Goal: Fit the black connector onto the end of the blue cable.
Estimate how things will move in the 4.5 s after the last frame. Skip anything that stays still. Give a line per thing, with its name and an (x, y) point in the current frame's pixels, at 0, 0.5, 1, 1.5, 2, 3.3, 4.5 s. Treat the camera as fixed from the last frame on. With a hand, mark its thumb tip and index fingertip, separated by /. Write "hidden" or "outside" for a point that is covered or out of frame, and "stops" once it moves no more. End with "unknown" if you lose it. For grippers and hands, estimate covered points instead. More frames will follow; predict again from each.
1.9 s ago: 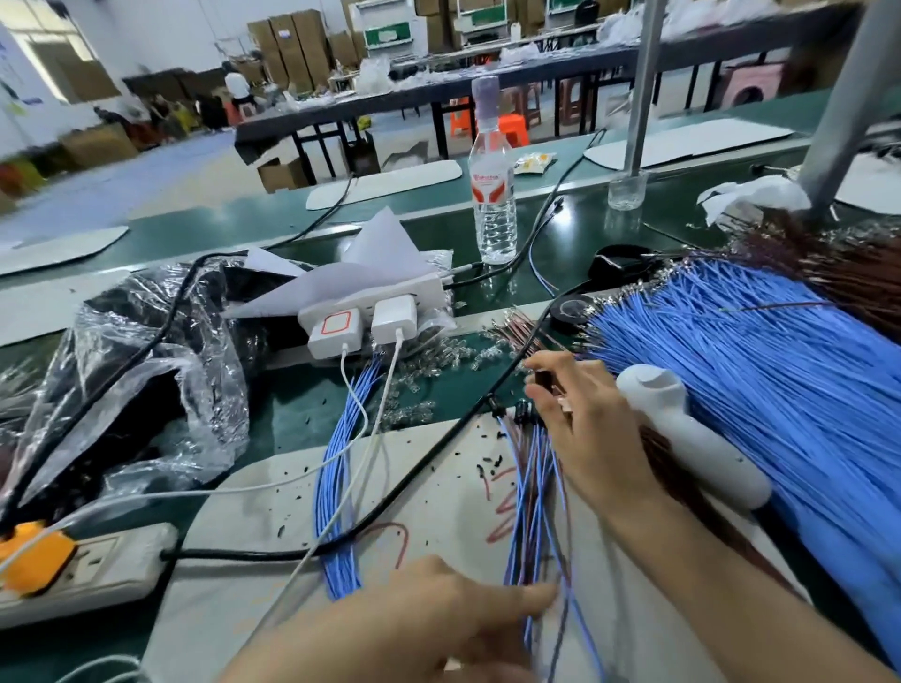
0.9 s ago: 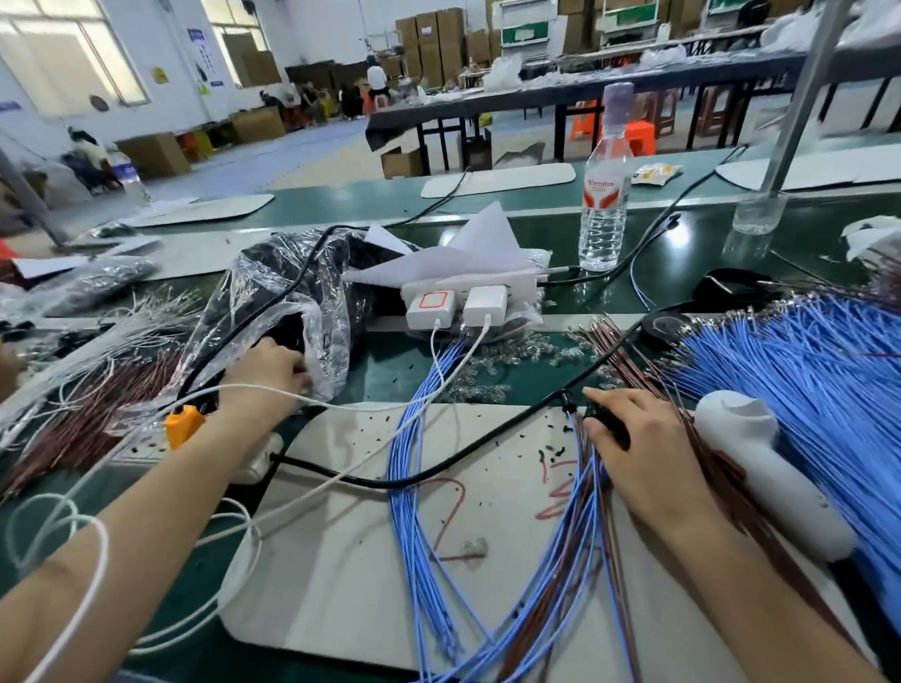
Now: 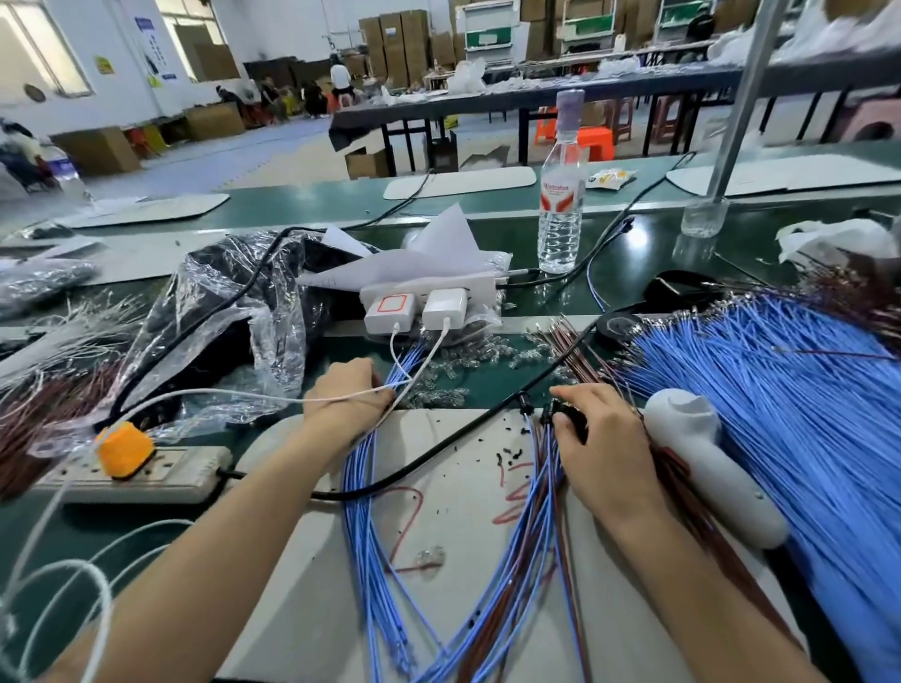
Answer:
small black connector: hidden hidden (529, 301) (474, 416) (475, 395) (499, 406) (500, 416)
blue cable: hidden (338, 484) (526, 422) (620, 375) (622, 366) (638, 479) (604, 505)
left hand: (390, 384)/(379, 391) (333, 408)/(301, 430) (566, 290)/(544, 327) (472, 430)/(484, 404) (484, 402)/(483, 369) (497, 416)/(498, 396) (496, 416)/(513, 407)
right hand: (563, 416)/(552, 391) (550, 403)/(545, 393) (485, 418)/(495, 391) (573, 380)/(567, 368) (598, 355)/(549, 374) (507, 423)/(506, 405) (515, 418)/(513, 428)

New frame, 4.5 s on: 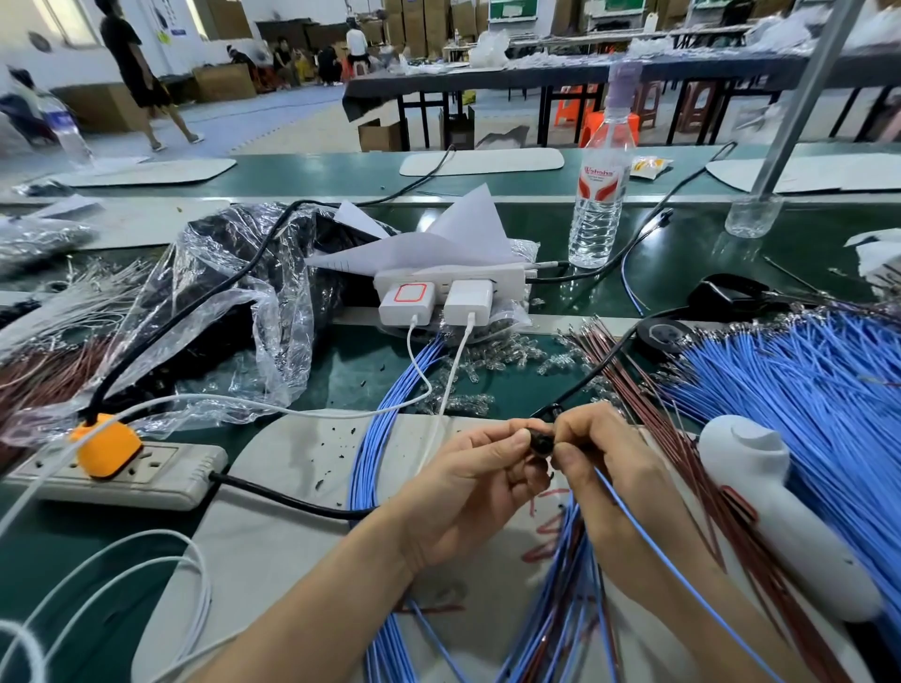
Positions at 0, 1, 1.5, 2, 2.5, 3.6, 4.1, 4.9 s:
small black connector: (541, 442) (531, 426) (540, 434) (539, 435) (546, 443) (683, 393) (569, 436) (557, 442)
blue cable: (669, 566) (730, 464) (718, 497) (713, 502) (698, 531) (495, 345) (447, 401) (440, 395)
left hand: (535, 442)/(559, 434) (536, 441)/(542, 413) (546, 447)/(553, 416) (546, 447)/(552, 418) (554, 453)/(557, 427) (290, 363)/(312, 343) (552, 440)/(567, 403) (541, 443)/(543, 440)
right hand: (559, 447)/(557, 459) (603, 408)/(601, 403) (586, 425)/(578, 415) (583, 426)/(580, 417) (557, 437)/(549, 429) (683, 384)/(700, 388) (555, 440)/(566, 413) (543, 449)/(551, 433)

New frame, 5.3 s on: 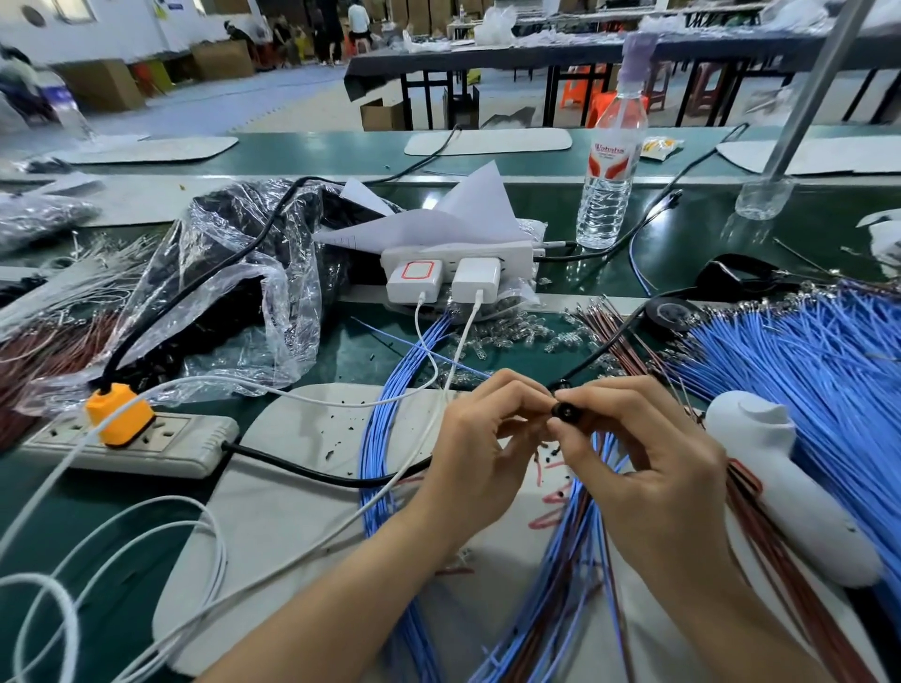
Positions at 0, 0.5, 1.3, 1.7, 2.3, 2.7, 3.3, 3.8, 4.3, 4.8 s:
small black connector: (566, 413) (567, 414) (567, 418) (569, 401) (558, 403) (553, 399) (468, 330) (532, 377) (526, 374) (559, 412)
blue cable: (458, 365) (462, 366) (462, 364) (450, 363) (443, 357) (452, 363) (425, 338) (443, 359) (434, 350) (447, 369)
brown cable: hidden hidden hidden hidden (713, 524) (692, 465) (545, 354) (548, 411) (655, 247) (704, 342)
left hand: (545, 415)/(551, 410) (550, 417)/(554, 416) (556, 416)/(552, 422) (556, 425)/(568, 383) (562, 413)/(565, 393) (558, 407)/(557, 388) (473, 346)/(486, 336) (538, 385)/(545, 377) (522, 389)/(532, 369) (553, 420)/(575, 400)
right hand: (558, 417)/(562, 399) (555, 419)/(561, 400) (554, 423)/(567, 409) (565, 406)/(576, 396) (659, 439)/(676, 448) (678, 393)/(688, 406) (570, 394)/(574, 398) (551, 419)/(544, 411) (702, 346)/(688, 347) (639, 358)/(629, 374)

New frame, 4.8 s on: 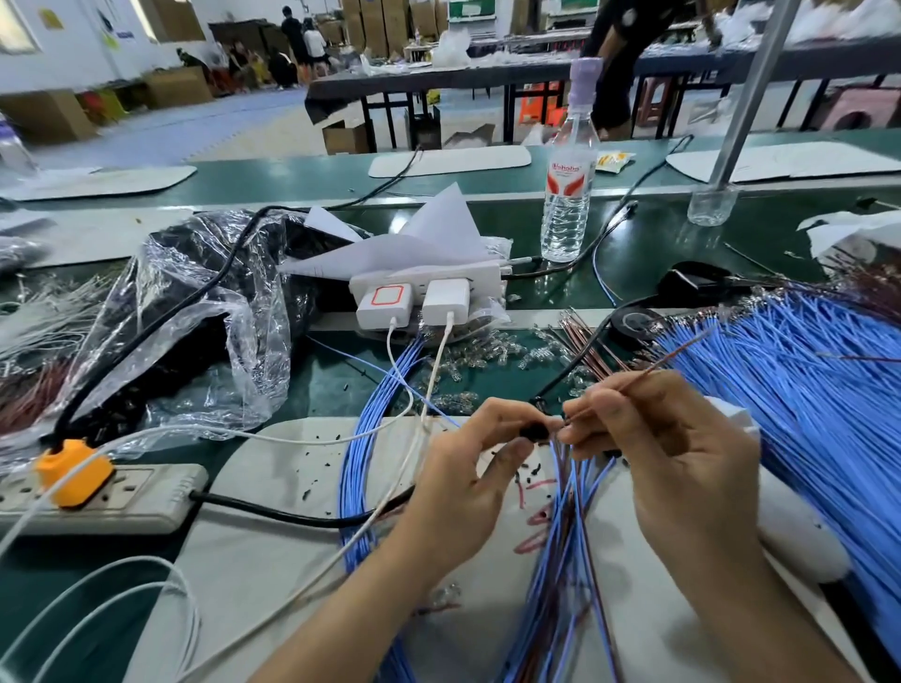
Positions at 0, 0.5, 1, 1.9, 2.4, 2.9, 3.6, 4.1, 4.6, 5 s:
small black connector: (534, 432) (539, 437) (538, 428) (496, 400) (477, 394) (464, 387) (541, 440) (549, 445) (551, 452) (562, 464)
blue cable: (420, 397) (422, 401) (422, 410) (408, 397) (412, 395) (399, 384) (427, 400) stops
brown cable: (662, 360) (647, 348) (617, 388) (492, 383) (494, 457) (489, 503) (527, 552) (581, 467) (581, 468) (421, 514)
left hand: (529, 440)/(547, 420) (534, 439)/(551, 423) (531, 434)/(542, 415) (497, 415)/(513, 401) (477, 404)/(496, 372) (465, 393)/(472, 362) (550, 441)/(550, 414) (555, 447)/(559, 419) (563, 456)/(562, 428) (571, 472)/(568, 448)
right hand: (603, 379)/(595, 395) (571, 403)/(562, 405) (582, 398)/(554, 386) (507, 458)/(514, 470) (482, 515)/(479, 540) (478, 532)/(476, 539) (545, 448)/(531, 438) (528, 452)/(534, 451) (537, 457)/(528, 448) (551, 475)/(530, 447)

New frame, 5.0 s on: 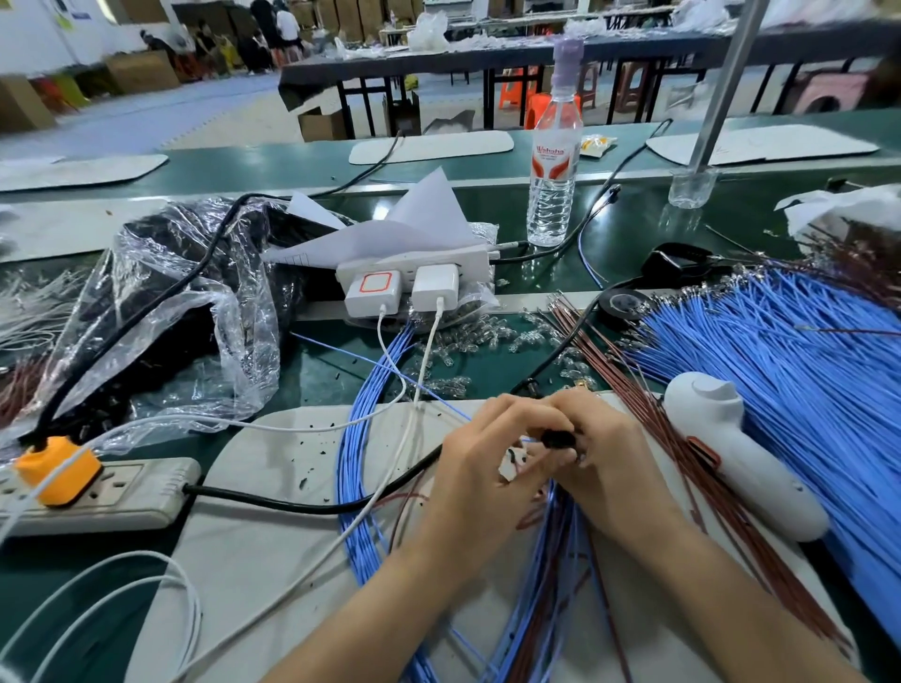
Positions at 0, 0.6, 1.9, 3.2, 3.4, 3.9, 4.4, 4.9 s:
small black connector: (559, 439) (552, 435) (530, 419) (536, 429) (534, 428) (526, 417) (513, 404) (522, 421)
blue cable: (422, 387) (409, 386) (419, 399) (419, 397) (418, 398) (419, 398) (405, 378) (410, 392)
brown cable: (422, 494) (413, 494) (419, 449) (413, 444) (413, 445) (414, 442) (409, 444) (407, 442)
left hand: (568, 447)/(565, 423) (560, 442)/(556, 421) (546, 429)/(545, 403) (552, 442)/(533, 438) (549, 434)/(538, 430) (534, 421)/(535, 410) (520, 414)/(525, 393) (537, 429)/(531, 400)
right hand: (547, 452)/(526, 425) (562, 366)/(559, 363) (541, 406)/(544, 408) (543, 415)/(560, 427) (535, 409)/(551, 424) (562, 389)/(567, 388) (534, 398)/(533, 398) (537, 398)/(547, 421)

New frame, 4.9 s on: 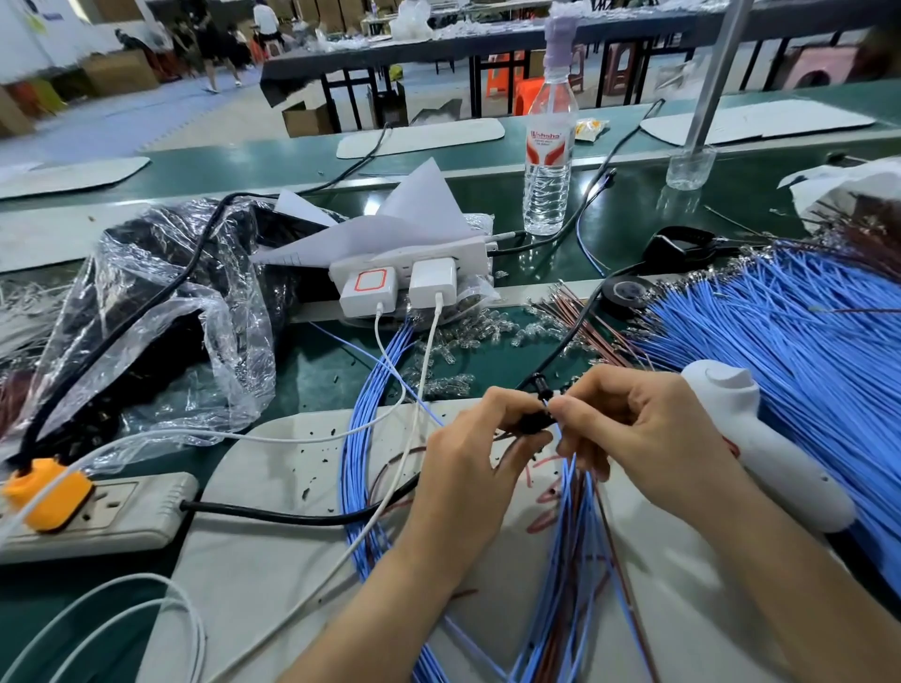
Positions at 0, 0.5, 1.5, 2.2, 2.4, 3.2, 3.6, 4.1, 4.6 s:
small black connector: (532, 421) (537, 433) (527, 415) (532, 408) (531, 411) (535, 423) (549, 441) (545, 418) (536, 411)
blue cable: (414, 396) (415, 400) (418, 407) (421, 398) (423, 399) (423, 411) (430, 408) (428, 401) (420, 394)
left hand: (548, 429)/(541, 400) (551, 443)/(539, 426) (543, 422)/(542, 398) (532, 421)/(547, 400) (531, 419)/(550, 398) (543, 433)/(551, 412) (558, 452)/(564, 441) (546, 419)/(559, 405) (542, 411)/(544, 355)
right hand: (548, 397)/(560, 421) (552, 413)/(563, 433) (550, 405)/(547, 407) (564, 403)/(551, 387) (568, 403)/(563, 386) (549, 415)/(552, 416) (558, 438)/(560, 440) (556, 413)/(518, 410) (563, 403)/(507, 410)

